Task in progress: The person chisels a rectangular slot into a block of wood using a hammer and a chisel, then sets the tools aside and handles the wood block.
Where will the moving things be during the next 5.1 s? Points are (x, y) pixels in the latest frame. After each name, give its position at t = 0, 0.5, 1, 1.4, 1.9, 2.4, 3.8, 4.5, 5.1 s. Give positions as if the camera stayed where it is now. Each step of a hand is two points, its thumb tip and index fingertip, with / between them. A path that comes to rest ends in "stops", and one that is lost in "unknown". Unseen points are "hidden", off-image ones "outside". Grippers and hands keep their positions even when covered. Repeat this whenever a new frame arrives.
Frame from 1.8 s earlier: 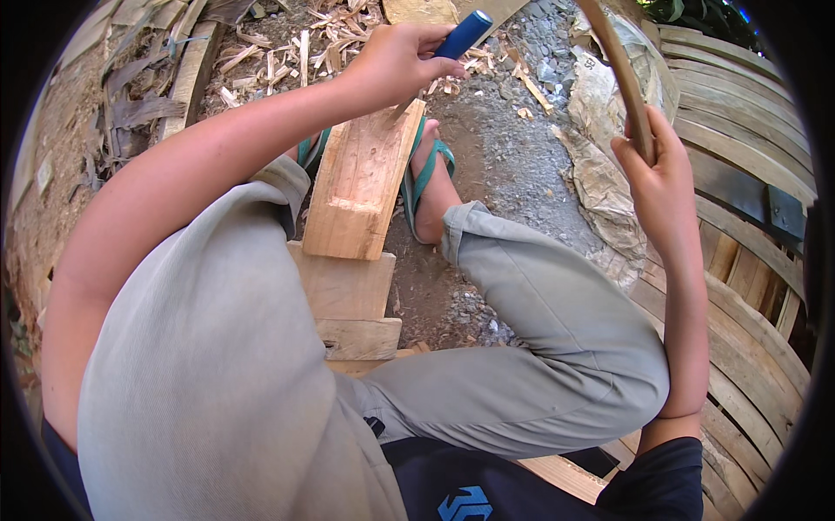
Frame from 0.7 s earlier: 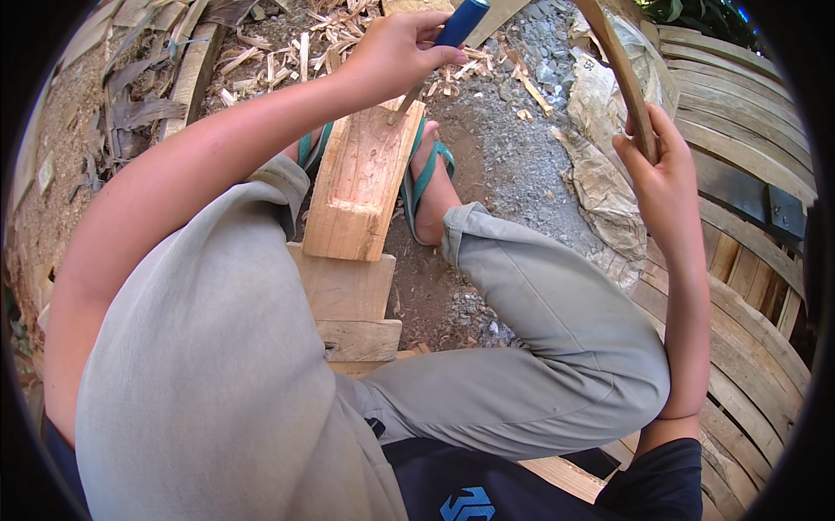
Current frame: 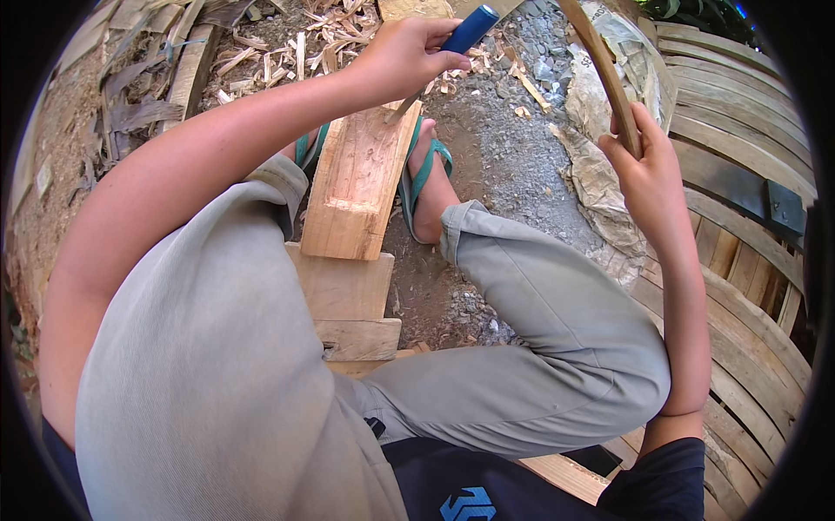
blue-handled chisel: (441, 60) (441, 62) (440, 63) (441, 64) (438, 62) (437, 63) (433, 65) (431, 69) (424, 74)
claw hammer with wooden handle: (605, 65) (564, 74) (560, 74) (565, 75) (610, 66) (607, 68) (579, 72) (587, 68) (563, 70)
left hand: (468, 64)/(467, 37) (469, 64)/(467, 39) (468, 65)/(465, 36) (468, 68)/(465, 36) (466, 69)/(463, 40) (461, 67)/(458, 44) (452, 66)/(449, 46) (449, 74)/(444, 46) (443, 73)/(435, 48)
right hand: (604, 141)/(609, 133) (599, 145)/(606, 137) (589, 156)/(597, 152) (593, 150)/(600, 142) (607, 137)/(616, 139) (602, 137)/(610, 137) (573, 150)/(585, 150) (577, 147)/(587, 141) (567, 152)/(576, 143)

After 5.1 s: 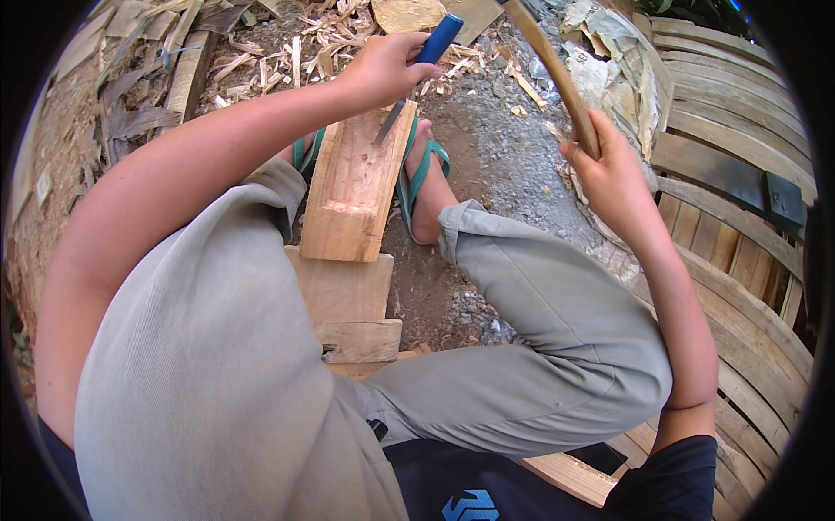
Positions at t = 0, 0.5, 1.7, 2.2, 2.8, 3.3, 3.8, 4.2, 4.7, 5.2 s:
blue-handled chisel: (417, 74) (414, 80) (404, 83) (389, 82) (403, 56) (405, 66) (394, 79) (400, 80) stops
claw hammer with wooden handle: (556, 65) (525, 73) (535, 43) (481, 82) (548, 41) (534, 42) (508, 46) (511, 51) (543, 36) (504, 60)
left hand: (437, 73)/(428, 48) (438, 75)/(424, 55) (423, 72)/(408, 61) (411, 67)/(396, 58) (422, 54)/(416, 28) (419, 64)/(420, 43) (412, 72)/(410, 56) (417, 77)/(415, 58) (419, 77)/(406, 58) (419, 78)/(405, 57)
right hand: (562, 148)/(572, 139) (562, 136)/(572, 131) (546, 111)/(555, 103) (524, 140)/(530, 127) (546, 106)/(561, 103) (555, 108)/(563, 98) (544, 105)/(552, 95) (546, 108)/(552, 97) (549, 101)/(557, 92) (539, 116)/(547, 108)

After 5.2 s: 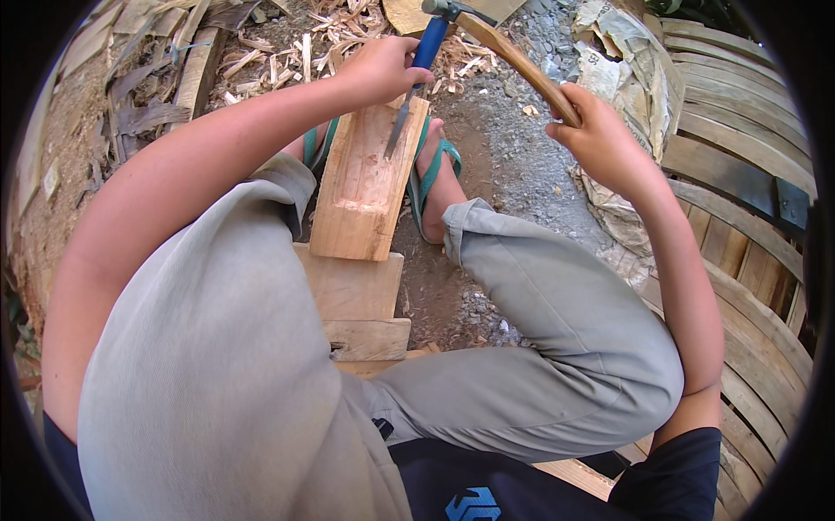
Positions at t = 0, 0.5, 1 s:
claw hammer with wooden handle: (519, 61) (565, 34) (556, 25)
right hand: (553, 118)/(561, 110) (570, 98)/(578, 98) (556, 95)/(565, 91)

